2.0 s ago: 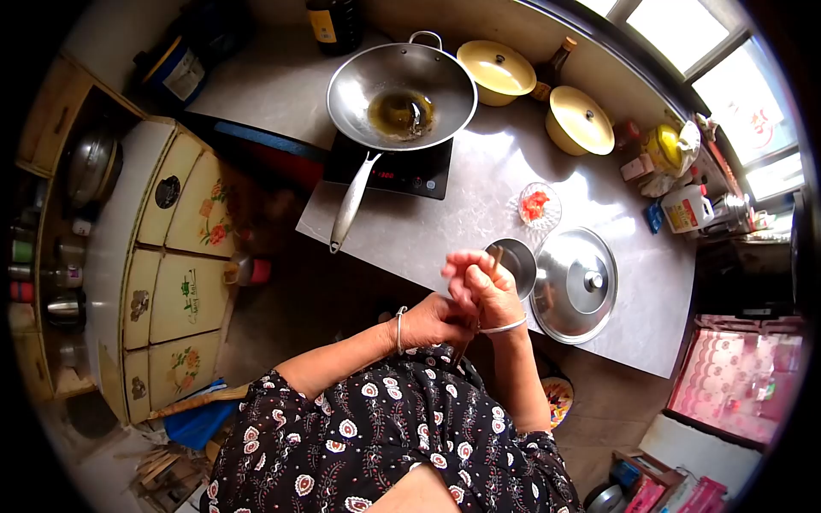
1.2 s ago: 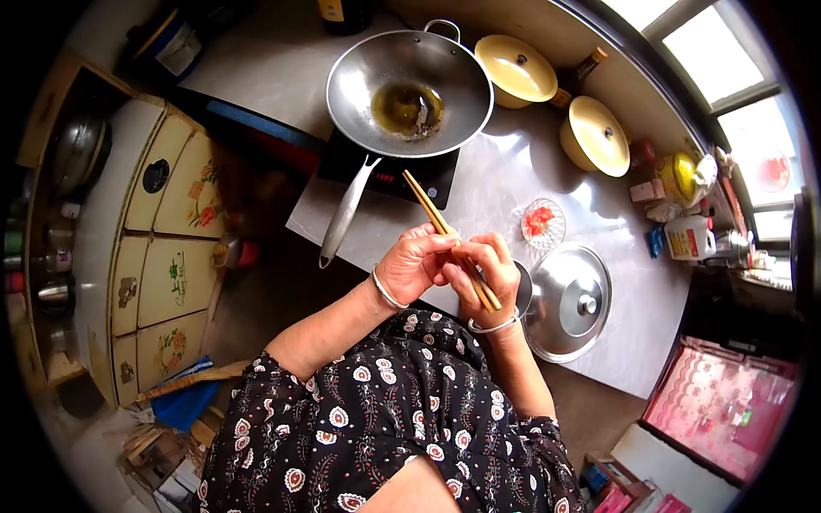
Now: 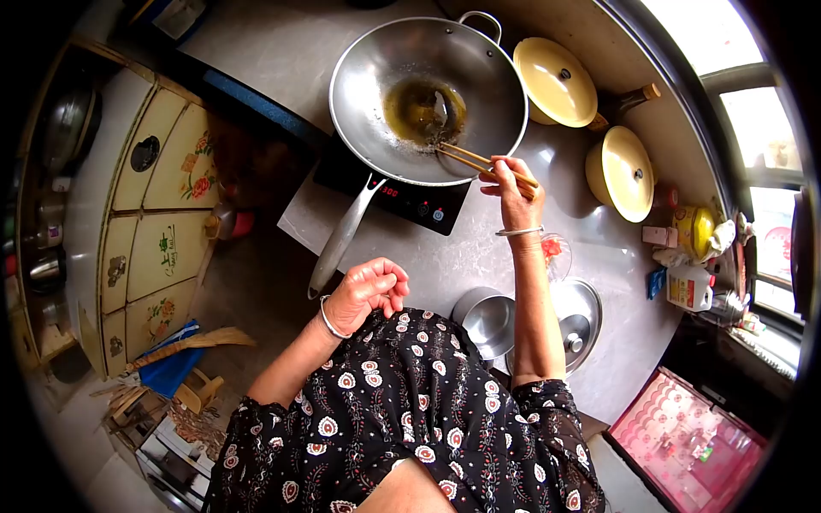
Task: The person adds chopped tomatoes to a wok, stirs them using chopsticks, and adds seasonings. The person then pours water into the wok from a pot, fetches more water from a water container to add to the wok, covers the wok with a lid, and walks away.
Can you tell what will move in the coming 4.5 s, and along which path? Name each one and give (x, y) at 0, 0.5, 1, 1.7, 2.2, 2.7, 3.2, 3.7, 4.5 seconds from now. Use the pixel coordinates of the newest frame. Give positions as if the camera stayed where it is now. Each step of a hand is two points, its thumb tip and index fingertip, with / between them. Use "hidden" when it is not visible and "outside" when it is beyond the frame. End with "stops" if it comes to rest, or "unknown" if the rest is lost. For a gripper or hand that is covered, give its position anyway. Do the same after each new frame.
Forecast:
pair of wooden chopsticks: (488, 167) (500, 167) (347, 155) (311, 150) (401, 193) (470, 217) (509, 228) (516, 227) (518, 219)
right hand: (500, 162)/(492, 160) (526, 161)/(513, 161) (454, 137)/(412, 134) (385, 120)/(349, 136) (468, 184)/(437, 183) (537, 227)/(507, 219) (566, 240)/(541, 233) (571, 243)/(547, 236) (572, 233)/(548, 226)

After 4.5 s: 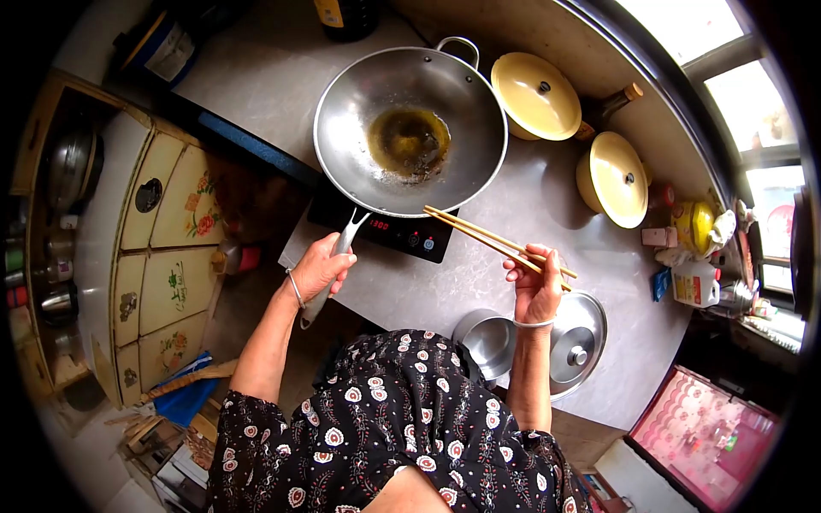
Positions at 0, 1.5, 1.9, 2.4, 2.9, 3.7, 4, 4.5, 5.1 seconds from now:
pair of wooden chopsticks: (500, 244) (544, 329) (553, 311) (529, 311) (500, 309) (459, 336) (485, 308) (512, 307) (534, 275)
small clear glass bowl: hidden (542, 274) (529, 270) (486, 269) (456, 275) (405, 278) (386, 280) (393, 283) (401, 283)
chopped red tomatoes: hidden (536, 267) (521, 264) (474, 264) (449, 269) (402, 272) (381, 274) (385, 278) (391, 279)
left hand: (356, 258)/(349, 258) (320, 235)/(315, 217) (431, 296)/(436, 280) (447, 310)/(458, 269) (424, 313)/(432, 288) (378, 326)/(364, 304) (369, 327)/(352, 310) (383, 331)/(364, 315) (398, 330)/(377, 315)
right hand: (555, 253)/(531, 248) (552, 292)/(549, 293) (547, 292)/(544, 292) (514, 296)/(512, 287) (480, 300)/(482, 295) (437, 302)/(434, 304) (488, 290)/(478, 290) (550, 294)/(531, 298) (595, 288)/(576, 280)

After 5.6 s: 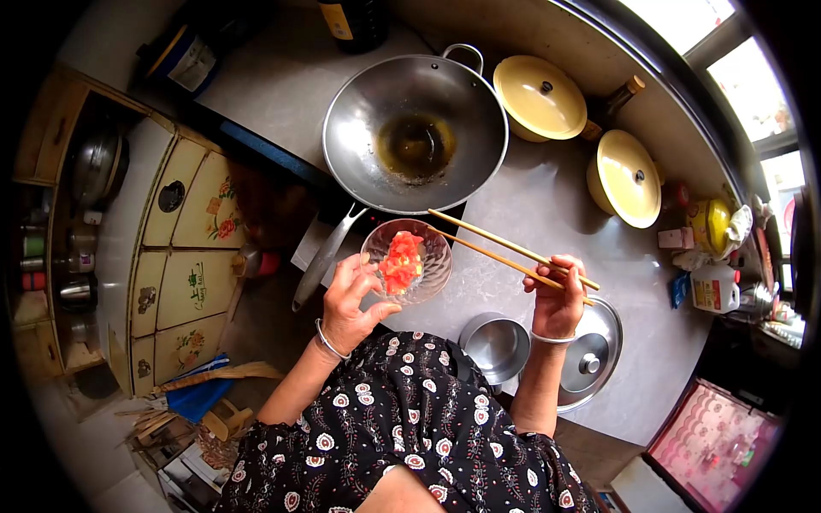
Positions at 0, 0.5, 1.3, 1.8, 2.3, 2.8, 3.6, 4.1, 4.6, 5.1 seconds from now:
pair of wooden chopsticks: (513, 254) (489, 263) (466, 266) (457, 269) (452, 266) (452, 267) (448, 263) (441, 263) (438, 258) (437, 255)
small clear glass bowl: (405, 262) (400, 260) (391, 252) (391, 251) (388, 249) (386, 248) (384, 241) (380, 236) stops
chopped red tomatoes: (400, 262) (394, 260) (385, 251) (385, 250) (382, 248) (381, 245) (379, 238) (376, 233) stops
left hand: (399, 306)/(378, 287) (396, 305)/(374, 287) (387, 297)/(364, 280) (386, 296)/(363, 279) (384, 294)/(360, 277) (383, 294)/(359, 277) (381, 286)/(357, 269) (380, 282)/(354, 264) (378, 279)/(353, 263) (376, 276)/(353, 261)
right hand: (577, 269)/(558, 261) (560, 264)/(531, 261) (539, 263)/(506, 263) (527, 261)/(494, 261) (515, 263)/(486, 260) (511, 267)/(482, 260) (505, 271)/(477, 262) (506, 264)/(472, 256) (485, 261)/(462, 254) (481, 261)/(460, 252)

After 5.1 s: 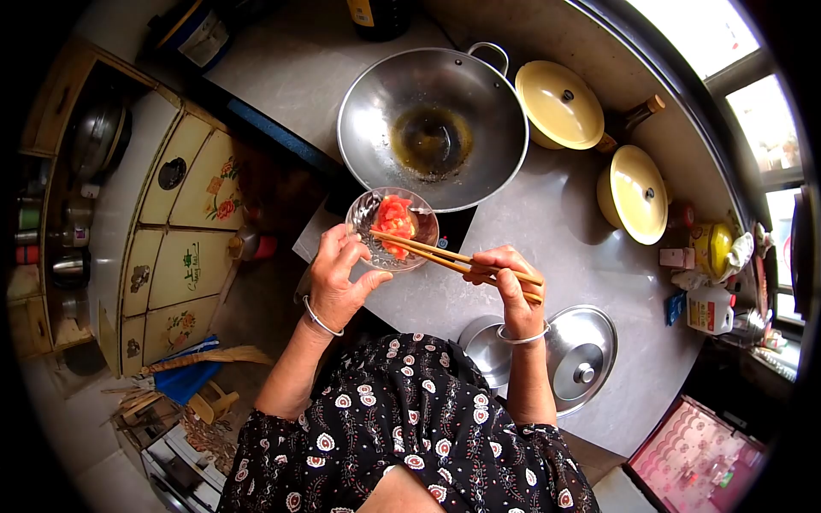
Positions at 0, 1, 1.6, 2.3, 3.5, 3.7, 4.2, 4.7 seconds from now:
pair of wooden chopsticks: (457, 260) (455, 256) (454, 256) (453, 254) (453, 206) (463, 195) (464, 176) (468, 182)
small clear glass bowl: (393, 230) hidden (391, 226) (391, 225) (396, 189) (399, 181) (398, 172) (397, 170)
chopped red tomatoes: (393, 224) hidden (392, 220) (393, 221) (398, 185) (401, 181) (409, 175) (413, 163)
right hand: (501, 270)/(479, 259) (496, 267)/(476, 257) (493, 267)/(473, 257) (490, 264)/(473, 254) (490, 204)/(472, 198) (498, 186)/(477, 185) (486, 169)/(475, 168) (502, 169)/(482, 171)

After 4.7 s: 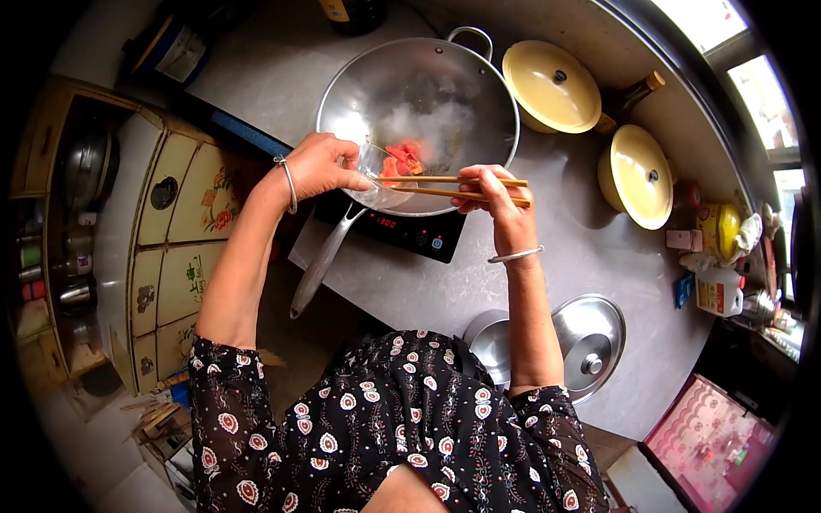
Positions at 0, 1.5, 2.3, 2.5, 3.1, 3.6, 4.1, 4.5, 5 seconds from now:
pair of wooden chopsticks: (452, 187) (472, 156) (469, 140) (471, 167) (679, 306) (697, 260) (691, 257) (667, 301) (602, 303)
small clear glass bowl: (378, 177) (427, 283) (486, 259) (493, 258) (499, 259) stops
chopped red tomatoes: (403, 159) (410, 148) (411, 141) (403, 150) (413, 134) stops
red and brown seasoning box: (684, 240) (684, 240) (684, 240) (684, 240) (684, 240) (684, 240) (681, 243) (640, 274) (543, 287)
left hand: (364, 186)/(343, 173) (420, 311)/(403, 293) (485, 286)/(476, 270) (489, 285)/(481, 269) (483, 284)/(486, 268) (476, 283)/(478, 270) (487, 283)/(491, 267) (551, 298)/(574, 263) (535, 310)/(544, 283)
right hand: (488, 170)/(467, 173) (474, 153)/(470, 149) (460, 140)/(459, 132) (482, 164)/(480, 156) (699, 307)/(691, 300) (690, 260)/(698, 255) (686, 251)/(693, 249) (655, 290)/(664, 288) (582, 292)/(588, 278)

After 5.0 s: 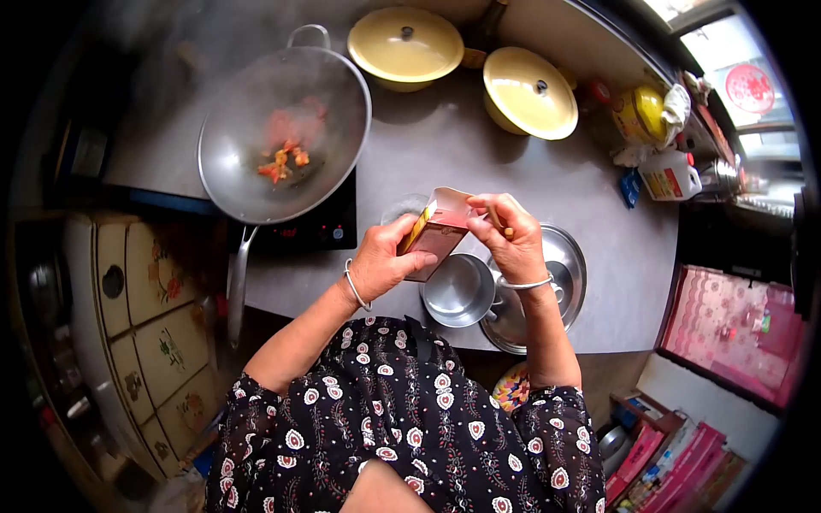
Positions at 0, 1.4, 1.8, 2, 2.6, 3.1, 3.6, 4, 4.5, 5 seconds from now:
pair of wooden chopsticks: (498, 226) (296, 128) (298, 111) (302, 112) (304, 113) (293, 112) (298, 110) (310, 114) (346, 189) (553, 191)
red and brown seasoning box: (435, 235) (310, 153) (315, 139) (319, 139) (319, 139) (308, 138) (311, 137) (318, 141) (332, 179) (483, 202)
left hand: (431, 260)/(432, 229) (323, 271)/(332, 248) (306, 277)/(314, 257) (308, 277)/(316, 258) unknown
right hand: (468, 223)/(471, 206) (277, 148)/(265, 99) (286, 123)/(283, 96) (291, 125)/(289, 100) (290, 124)/(291, 98) (280, 124)/(280, 96) (284, 124)/(286, 99) (292, 124)/(302, 100) (309, 176)/(330, 140) (536, 184)/(537, 175)

